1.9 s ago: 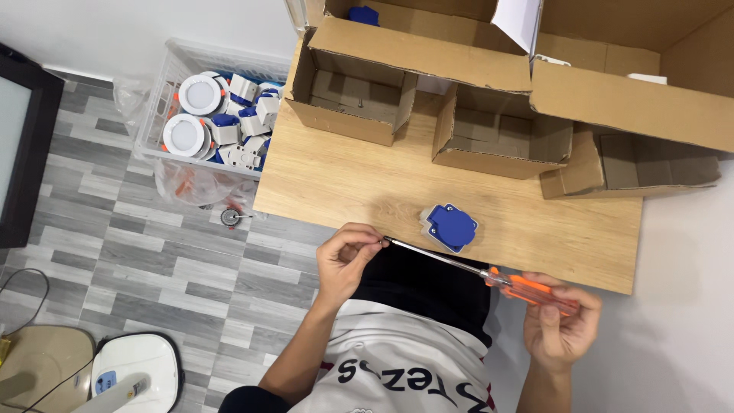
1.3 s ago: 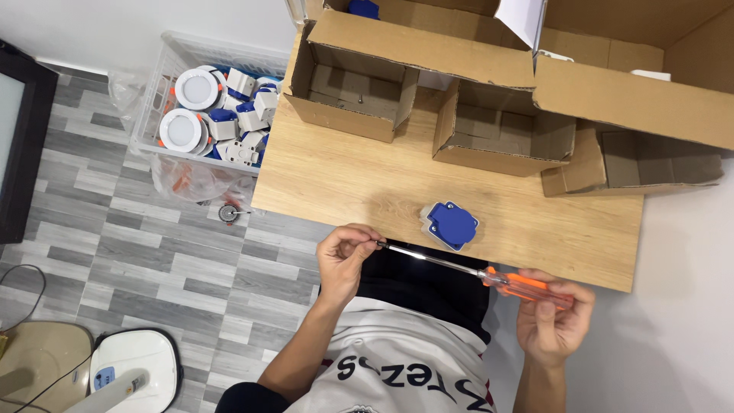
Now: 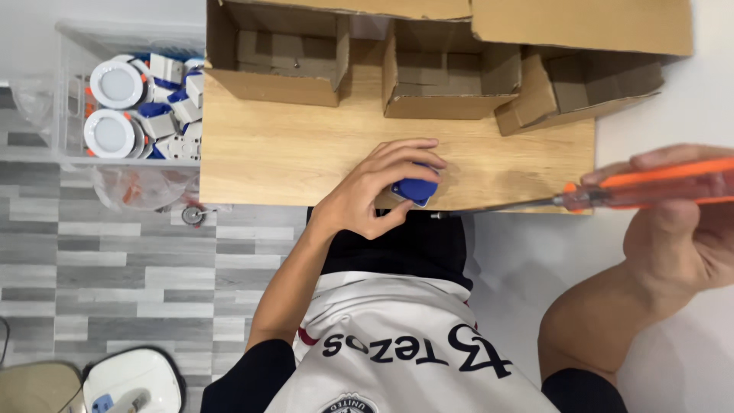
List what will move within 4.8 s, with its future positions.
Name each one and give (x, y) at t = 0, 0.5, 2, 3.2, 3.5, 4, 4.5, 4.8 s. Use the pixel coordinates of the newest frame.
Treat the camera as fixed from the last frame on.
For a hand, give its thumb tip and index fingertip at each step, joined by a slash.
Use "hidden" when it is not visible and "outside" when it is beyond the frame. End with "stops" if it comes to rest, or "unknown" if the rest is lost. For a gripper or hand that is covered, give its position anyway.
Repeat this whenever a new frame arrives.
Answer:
orange-handled screwdriver: (596, 196) (552, 165) (517, 143) (503, 156) (504, 160) (506, 157) stops
small metal screw: (437, 216) (440, 199) (442, 178) (439, 176) (441, 176) (444, 176) stops
left hand: (411, 202)/(436, 183) (427, 213)/(437, 175) (438, 220)/(434, 167) stops
right hand: (673, 195)/(646, 167) (607, 158)/(675, 89) (515, 149)/(580, 71) (486, 171)/(561, 107) (529, 166)/(568, 114) (494, 172)/(547, 105) (473, 170)/(545, 101) (534, 163)/(555, 94)

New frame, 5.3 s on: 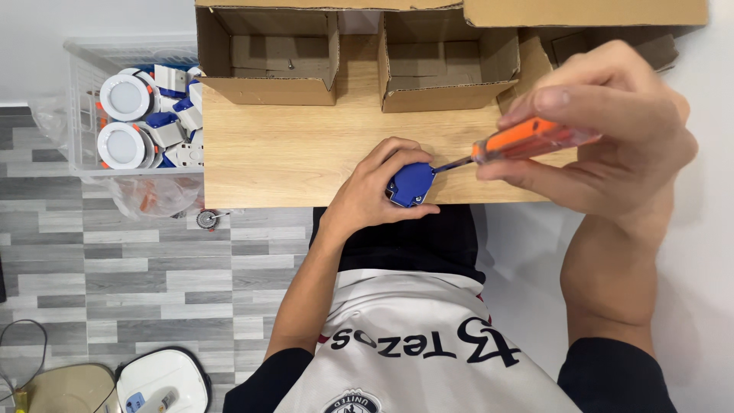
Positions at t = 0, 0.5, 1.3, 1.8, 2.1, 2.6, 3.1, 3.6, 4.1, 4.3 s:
orange-handled screwdriver: (494, 148) (498, 158) (492, 162) (503, 152) (489, 149) (491, 152) (491, 141) (517, 123) (508, 116) (486, 144)
left hand: (439, 214)/(431, 160) (439, 214)/(430, 161) (437, 215)/(430, 161) (438, 215)/(431, 161) (438, 215)/(430, 161) (440, 214)/(431, 160) (441, 213)/(432, 160) (440, 213)/(433, 159) (438, 202)/(431, 171) (438, 198)/(432, 172)
right hand: (477, 165)/(543, 100) (507, 171)/(559, 113) (517, 172)/(542, 109) (459, 134)/(537, 95) (484, 141)/(526, 88) (472, 179)/(536, 108) (484, 142)/(556, 71) (523, 108)/(610, 68) (484, 116)/(504, 71) (458, 139)/(457, 106)

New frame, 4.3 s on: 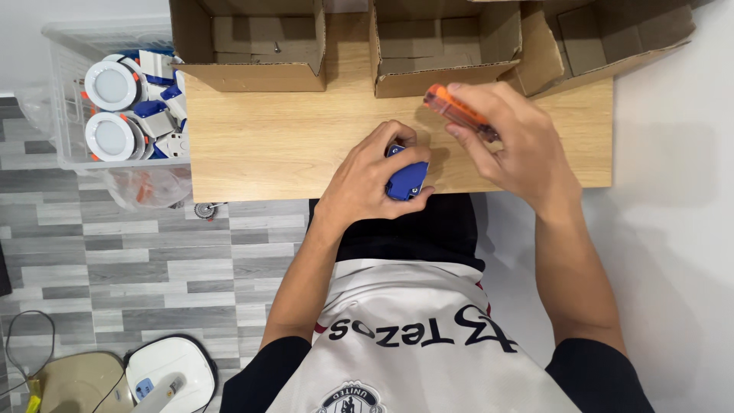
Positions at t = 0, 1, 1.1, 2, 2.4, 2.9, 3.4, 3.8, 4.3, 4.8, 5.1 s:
white socket box with blue lid: (406, 177) (408, 168) (408, 169) (428, 160) (424, 160) (423, 162) (423, 157) stops
left hand: (434, 187)/(426, 160) (439, 193)/(420, 140) (439, 194)/(420, 141) (433, 195)/(413, 118) (429, 195)/(421, 124) (421, 192)/(421, 127) (424, 184)/(423, 131) (426, 189)/(417, 121) stops
right hand: (454, 124)/(453, 89) (433, 134)/(432, 116) (434, 131)/(435, 115) (441, 176)/(430, 123) (435, 183)/(435, 125) (440, 173)/(435, 116) (441, 175)/(435, 111) (440, 175)/(428, 127) (431, 197)/(430, 115) (431, 191)/(440, 124) (429, 186)/(438, 116)

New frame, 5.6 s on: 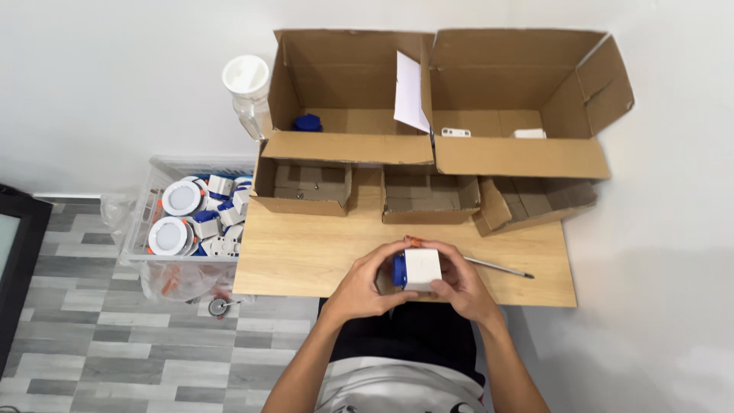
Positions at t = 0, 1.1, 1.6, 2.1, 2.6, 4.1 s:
white socket box with blue lid: (417, 270) (411, 266) (410, 261) (412, 263) (405, 295) (288, 373)
left hand: (416, 297)/(413, 242) (421, 305)/(413, 236) (414, 288)/(417, 252) (423, 297)/(408, 239) (409, 307)/(412, 269) (372, 351)/(354, 295)
right hand: (430, 277)/(425, 239) (429, 286)/(432, 246) (436, 277)/(422, 242) (429, 295)/(430, 255) (409, 311)/(428, 251) (390, 333)/(386, 293)

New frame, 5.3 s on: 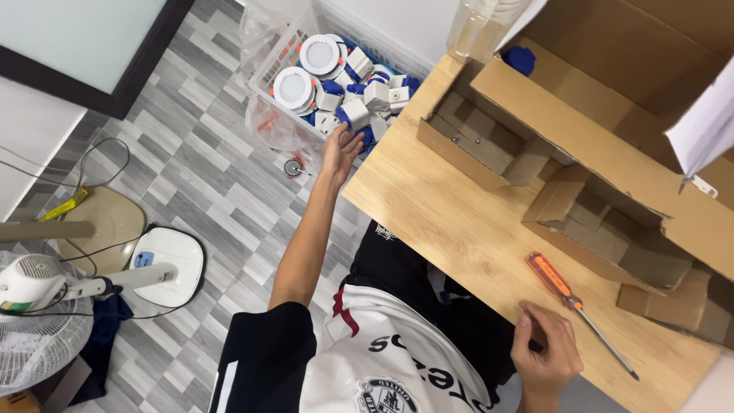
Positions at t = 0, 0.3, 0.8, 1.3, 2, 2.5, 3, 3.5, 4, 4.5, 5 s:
blue socket cover with black core: (518, 61) (518, 61) hidden hidden (588, 234) (528, 274) (536, 295) (534, 301) (535, 303) (551, 300) (557, 301)
black rubber gasket: hidden hidden hidden hidden hidden hidden (709, 296) outside outside (562, 311) (551, 313)
left hand: (346, 124)/(346, 125) (355, 87)/(354, 84) (641, 71)/(656, 47) (523, 73)/(523, 50) (582, 283)/(620, 226) (524, 286)/(544, 267) (529, 321)/(552, 286) (528, 332)/(552, 295) (530, 335)/(550, 299) (532, 304)/(542, 288) (542, 309)/(551, 305)
right hand: (528, 312)/(528, 307) (528, 311)/(525, 307) (526, 316)/(524, 313) (538, 322)/(536, 320) (551, 330)/(551, 326) (730, 319)/(732, 303) (707, 314)/(702, 311) (700, 304)/(693, 294) outside (584, 325)/(604, 317) (556, 314)/(565, 304)

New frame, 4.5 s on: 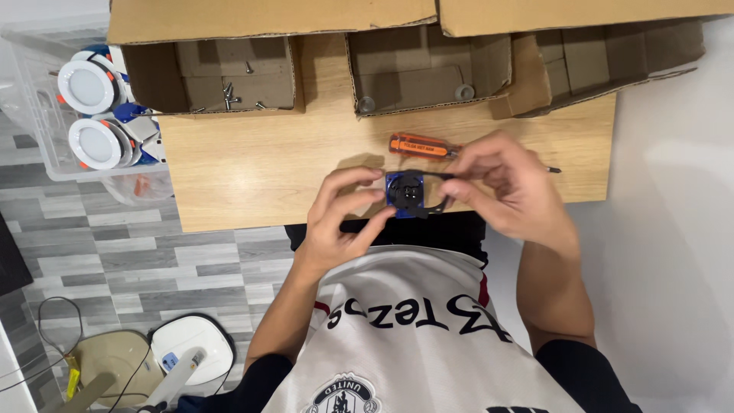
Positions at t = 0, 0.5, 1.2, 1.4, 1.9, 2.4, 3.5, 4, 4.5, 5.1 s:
black rubber gasket: (424, 194) (420, 200) (409, 193) (410, 192) (409, 190) (408, 188) (408, 191) stops
left hand: (393, 211)/(383, 194) (400, 211)/(401, 205) (401, 200)/(401, 200) (402, 199)/(403, 200) (398, 195)/(403, 196) (399, 195)/(401, 197) (405, 204)/(399, 194) (406, 203)/(397, 198) (401, 199)/(397, 205) (408, 223)/(392, 207)
right hand: (451, 190)/(461, 169) (435, 190)/(436, 174) (431, 192)/(425, 195) (431, 190)/(427, 194) (430, 190)/(425, 194) (430, 189)/(423, 193) (425, 192)/(423, 196) (423, 195)/(420, 199) (426, 199)/(423, 208) (426, 204)/(421, 210)

